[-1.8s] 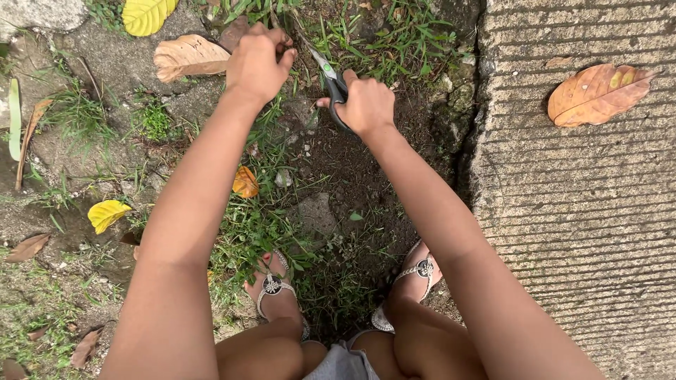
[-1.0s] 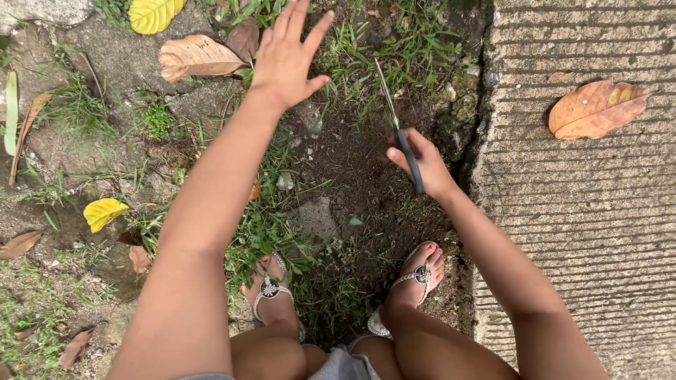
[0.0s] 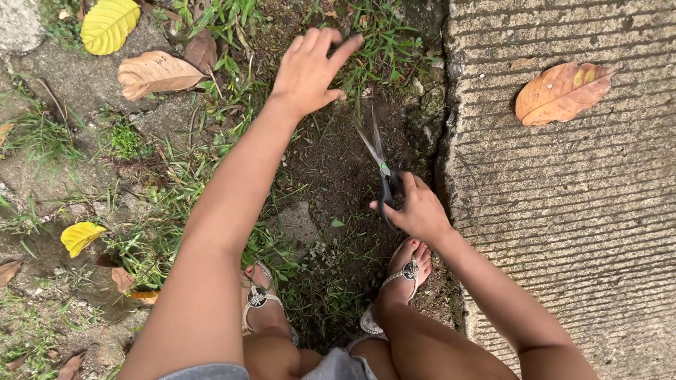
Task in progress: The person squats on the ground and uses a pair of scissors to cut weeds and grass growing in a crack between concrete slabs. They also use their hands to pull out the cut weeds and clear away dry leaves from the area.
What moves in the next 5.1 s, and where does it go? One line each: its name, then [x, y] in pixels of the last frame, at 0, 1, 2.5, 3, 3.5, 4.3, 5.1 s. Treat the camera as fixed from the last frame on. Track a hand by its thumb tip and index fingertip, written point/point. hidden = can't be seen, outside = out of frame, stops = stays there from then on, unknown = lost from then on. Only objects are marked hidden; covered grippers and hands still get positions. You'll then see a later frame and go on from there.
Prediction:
black-handled scissors: [384, 172] [388, 179] [348, 203] [355, 184] stops
left hand: [341, 90]/[347, 40] [323, 95]/[318, 115] [328, 127]/[318, 118] [209, 127]/[196, 120] [261, 104]/[234, 72] [278, 115]/[270, 92] [281, 156]/[272, 156]
right hand: [375, 204]/[403, 177] [397, 211]/[411, 179] [358, 222]/[360, 200] [327, 106]/[364, 89] [309, 167]/[319, 166] [358, 86]/[365, 81] [361, 119]/[390, 79]

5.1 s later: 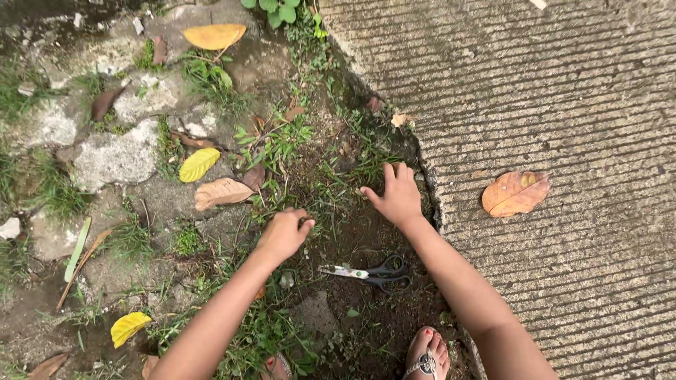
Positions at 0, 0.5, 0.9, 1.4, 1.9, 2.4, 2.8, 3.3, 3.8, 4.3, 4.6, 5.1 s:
left hand: [311, 224]/[304, 226] [266, 223]/[240, 205] [322, 198]/[314, 165] [353, 183]/[340, 162] [341, 198]/[328, 182] [336, 196]/[323, 183] [332, 198]/[316, 186] [326, 195]/[314, 182] [323, 192]/[310, 181] [318, 191]/[305, 180] [318, 190]/[303, 179] [376, 172]/[369, 180]
right hand: [364, 192]/[381, 168] [383, 183]/[390, 178] [339, 204]/[342, 197] [372, 171]/[359, 143] [368, 179]/[385, 163] [344, 222]/[358, 222] [380, 180]/[387, 184] [386, 188]/[406, 170] [407, 193]/[408, 192] [409, 158]/[409, 168] [410, 163]/[410, 174] [417, 168]/[414, 173]

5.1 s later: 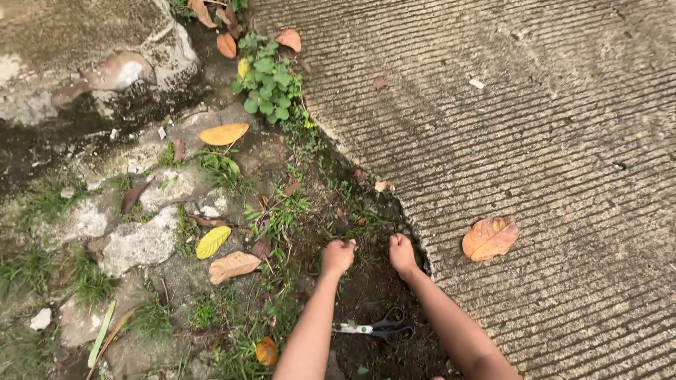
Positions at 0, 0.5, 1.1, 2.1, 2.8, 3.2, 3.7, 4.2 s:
left hand: [357, 245]/[353, 254] [379, 234]/[384, 249] [320, 216]/[326, 228] [332, 269]/[343, 244] [276, 254]/[278, 249] [298, 265]/[291, 274] [343, 224]/[338, 212] [351, 212]/[334, 200]
right hand: [393, 241]/[392, 246] [382, 251]/[378, 259] [339, 284]/[346, 279] [360, 276]/[367, 284] [376, 334]/[375, 316] [360, 288]/[359, 274] [367, 229]/[361, 222] [368, 234]/[368, 227]

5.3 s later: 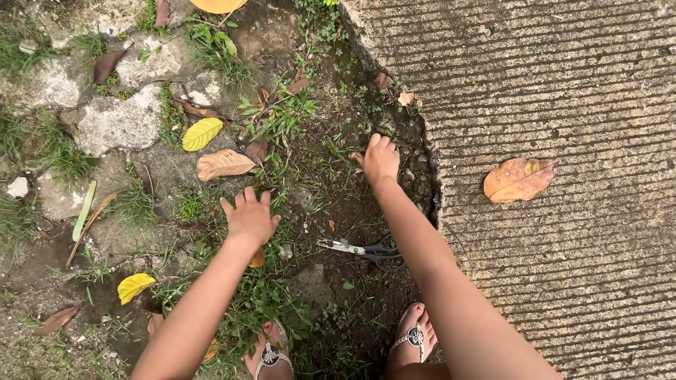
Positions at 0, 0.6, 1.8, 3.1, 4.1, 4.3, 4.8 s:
black-handled scissors: [364, 251] [364, 251] [366, 197] [349, 181] [339, 165] [344, 185] [392, 191]
left hand: [275, 217]/[263, 198] [293, 193]/[285, 169] [304, 155]/[307, 146] [304, 172]/[304, 159] [308, 172]/[306, 157] [308, 172]/[307, 158] [340, 153]/[341, 144]
right hand: [354, 155]/[377, 147] [307, 278]/[306, 257] [372, 226]/[389, 201] [354, 199]/[364, 179] [342, 178]/[350, 165] [347, 204]/[360, 189] [399, 213]/[414, 189]

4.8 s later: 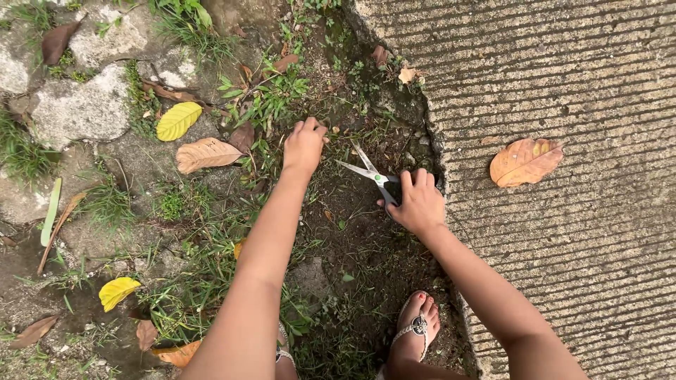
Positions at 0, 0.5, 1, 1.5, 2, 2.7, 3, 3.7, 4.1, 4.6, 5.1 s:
black-handled scissors: [381, 180] [350, 154] [395, 205] [440, 183] [419, 196] [391, 236] stops
left hand: [324, 139]/[325, 128] [315, 130]/[309, 129] [343, 134]/[354, 117] [371, 136]/[370, 136] [328, 184]/[327, 184] [374, 132]/[379, 123] [375, 130]/[374, 133] [358, 136]/[359, 133] [330, 172]/[324, 155] stops
right hand: [390, 203]/[406, 178] [359, 177]/[365, 159] [391, 228]/[402, 220] [444, 212]/[461, 183] [427, 221]/[438, 191] [396, 261]/[406, 239] [383, 185]/[391, 176] [376, 144]/[384, 141] [381, 146]/[386, 151] [366, 157]/[373, 132] [368, 155]/[378, 148]

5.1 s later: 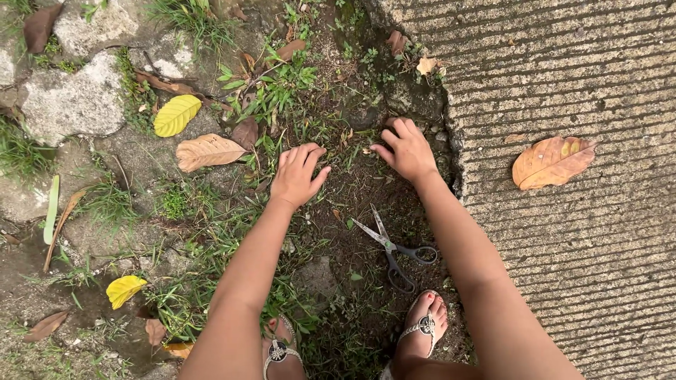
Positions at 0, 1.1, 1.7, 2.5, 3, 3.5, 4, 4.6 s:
small pale dry leaf scrap: [427, 65] [427, 65] [427, 64] [317, 78] stops
small reddish-brown dry leaf: [396, 42] [396, 42] [396, 42] [396, 42] [396, 38] [388, 28] [354, 35] [354, 35]
right hand: [374, 146]/[386, 137] [343, 188]/[352, 191] [428, 88]/[441, 60] [419, 78]/[416, 46] [420, 35]/[420, 38] [397, 120]/[395, 109] [400, 70]/[405, 71] [414, 81]/[419, 83]

